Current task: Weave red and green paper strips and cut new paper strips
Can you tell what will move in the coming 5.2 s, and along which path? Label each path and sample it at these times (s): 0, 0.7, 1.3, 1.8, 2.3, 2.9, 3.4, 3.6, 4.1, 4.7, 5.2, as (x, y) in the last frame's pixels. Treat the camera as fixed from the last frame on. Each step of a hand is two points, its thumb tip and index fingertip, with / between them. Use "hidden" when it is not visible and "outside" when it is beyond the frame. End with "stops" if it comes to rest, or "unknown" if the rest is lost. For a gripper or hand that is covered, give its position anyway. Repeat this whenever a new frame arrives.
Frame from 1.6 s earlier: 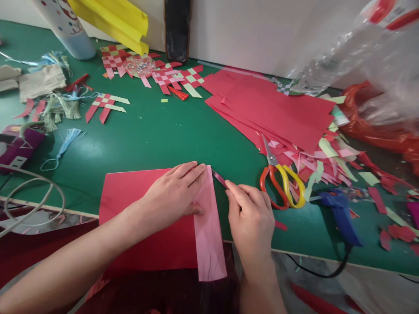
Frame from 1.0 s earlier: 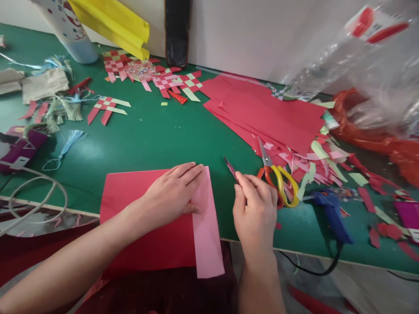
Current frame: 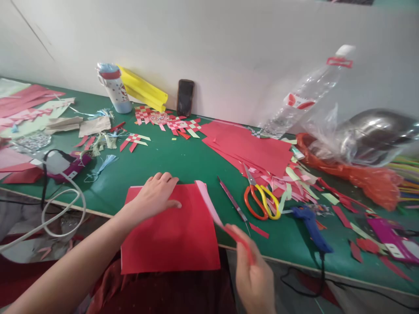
large red paper sheet: (169, 226) (172, 226) (217, 170) (238, 143) stops
red and pink paper strip: (220, 223) (261, 202) (265, 207) (254, 205) (237, 214) (206, 177) (201, 173) (205, 173) (215, 162) (207, 173) (198, 210)
right hand: (240, 245)/(231, 229) (278, 221)/(262, 216) (284, 234)/(267, 228) (276, 228)/(260, 223) (250, 221)/(239, 220) (230, 165)/(230, 173) (232, 161)/(233, 158) (232, 165)/(232, 169) (239, 162)/(240, 166) (226, 176)/(226, 176) (211, 209)/(209, 211)

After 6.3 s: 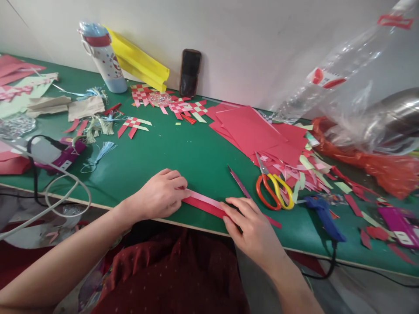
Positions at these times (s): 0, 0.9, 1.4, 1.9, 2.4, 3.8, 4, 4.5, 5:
red and pink paper strip: (202, 203) (198, 201) (194, 198) (198, 201) (204, 204) (192, 198) (192, 197) (191, 192) (190, 182)
left hand: (185, 195)/(189, 196) (188, 215)/(187, 191) (187, 215)/(190, 193) (187, 214)/(189, 195) (186, 212)/(190, 195) (192, 188)/(191, 170) (193, 190)/(190, 164) (197, 247)/(204, 216) (201, 233)/(203, 202)
right hand: (228, 216)/(220, 205) (223, 217)/(220, 205) (197, 206)/(195, 194) (217, 212)/(212, 201) (239, 223)/(233, 211) (208, 235)/(202, 226) (211, 233)/(200, 227) (210, 233)/(199, 227) (243, 189)/(243, 181)

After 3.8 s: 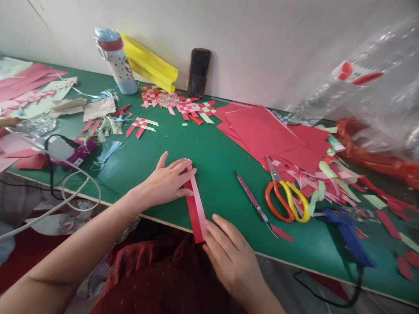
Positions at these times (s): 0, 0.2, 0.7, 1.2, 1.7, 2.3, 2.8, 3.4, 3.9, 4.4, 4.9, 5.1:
purple craft knife: (254, 201) (254, 201) (254, 201) (253, 197) (246, 244) (239, 220) (228, 218) (236, 220) (240, 263) (230, 256) (233, 250) (235, 248)
red and pink paper strip: (194, 201) (194, 200) (193, 196) (193, 185) stops
left hand: (194, 192)/(195, 172) (195, 194)/(194, 166) (197, 254)/(205, 222) (201, 239)/(205, 206) (201, 238)/(205, 205) (207, 226)/(209, 205) (206, 228)/(207, 208) (206, 227)/(207, 208) (200, 221)/(206, 210) stops
right hand: (209, 243)/(202, 232) (212, 241)/(201, 233) (210, 241)/(200, 233) (249, 195)/(250, 187) (243, 241)/(236, 224) (226, 223)/(234, 202) (217, 218)/(223, 198) (222, 221)/(229, 201) (237, 268)/(233, 246) (232, 261)/(220, 245) (237, 256)/(224, 239) (238, 254)/(225, 238)

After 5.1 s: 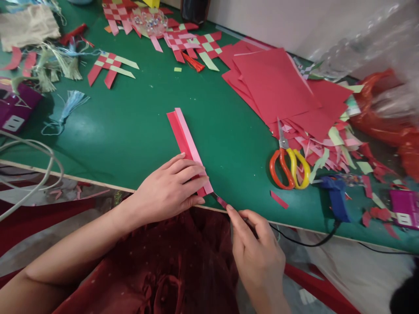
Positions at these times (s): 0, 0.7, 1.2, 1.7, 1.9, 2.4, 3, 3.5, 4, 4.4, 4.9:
purple craft knife: (236, 215) (236, 212) (236, 209) (234, 204) (237, 203) (234, 200) (233, 196) (234, 195) (232, 193) stops
left hand: (201, 196)/(206, 182) (202, 193)/(208, 181) (201, 193)/(208, 181) (202, 193)/(207, 181) (202, 193)/(208, 180) (202, 193)/(208, 174) (203, 192)/(209, 174) (203, 191)/(201, 174) (203, 193)/(202, 162) stops
right hand: (239, 221)/(227, 208) (240, 219)/(227, 206) (241, 214)/(227, 202) (239, 209)/(226, 199) (241, 207)/(228, 198) (238, 205)/(225, 195) (236, 200)/(224, 190) (237, 200)/(225, 190) (236, 198)/(222, 188) stops

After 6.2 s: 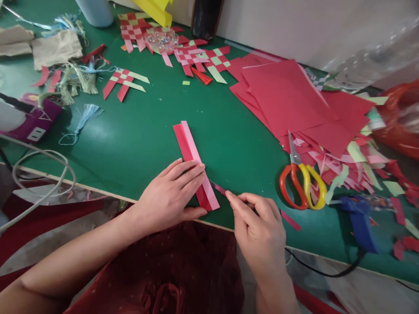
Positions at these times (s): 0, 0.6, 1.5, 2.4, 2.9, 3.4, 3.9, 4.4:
purple craft knife: (236, 198) (236, 214) (235, 212) (230, 207) (227, 202) (229, 201) (229, 203) (226, 205)
red and pink paper strip: (195, 165) (195, 182) (195, 182) (195, 182) (195, 182) (195, 182) (195, 182) (195, 189)
left hand: (205, 209)/(205, 175) (207, 216)/(206, 191) (204, 213)/(200, 178) (203, 212)/(200, 178) (203, 211)/(200, 178) (205, 213)/(200, 176) (199, 203)/(196, 164) (197, 203)/(194, 168)
right hand: (238, 203)/(226, 192) (240, 220)/(226, 208) (237, 218)/(225, 206) (233, 212)/(221, 200) (230, 207)/(218, 196) (231, 206)/(219, 195) (232, 208)/(219, 197) (228, 209)/(217, 198)

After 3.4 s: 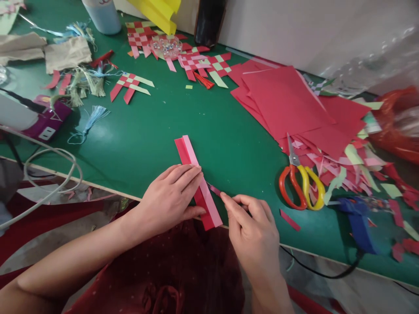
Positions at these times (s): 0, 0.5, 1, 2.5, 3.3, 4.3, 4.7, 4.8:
purple craft knife: (230, 200) (230, 202) (227, 204) (223, 199) (221, 197) (221, 191) (225, 194) (225, 198)
red and pink paper strip: (198, 181) (198, 181) (197, 188) (197, 188) (197, 188) (197, 188) (199, 190) (199, 194)
left hand: (207, 211)/(202, 176) (201, 201)/(198, 164) (199, 202)/(196, 168) (199, 201)/(196, 168) (198, 201)/(196, 168) (199, 200)/(196, 168) (199, 200)/(197, 169) (198, 201)/(197, 172)
right hand: (231, 205)/(220, 195) (232, 207)/(221, 196) (229, 208)/(218, 198) (225, 204)/(215, 192) (223, 201)/(213, 189) (223, 196)/(212, 185) (225, 199)/(215, 187) (226, 202)/(216, 191)

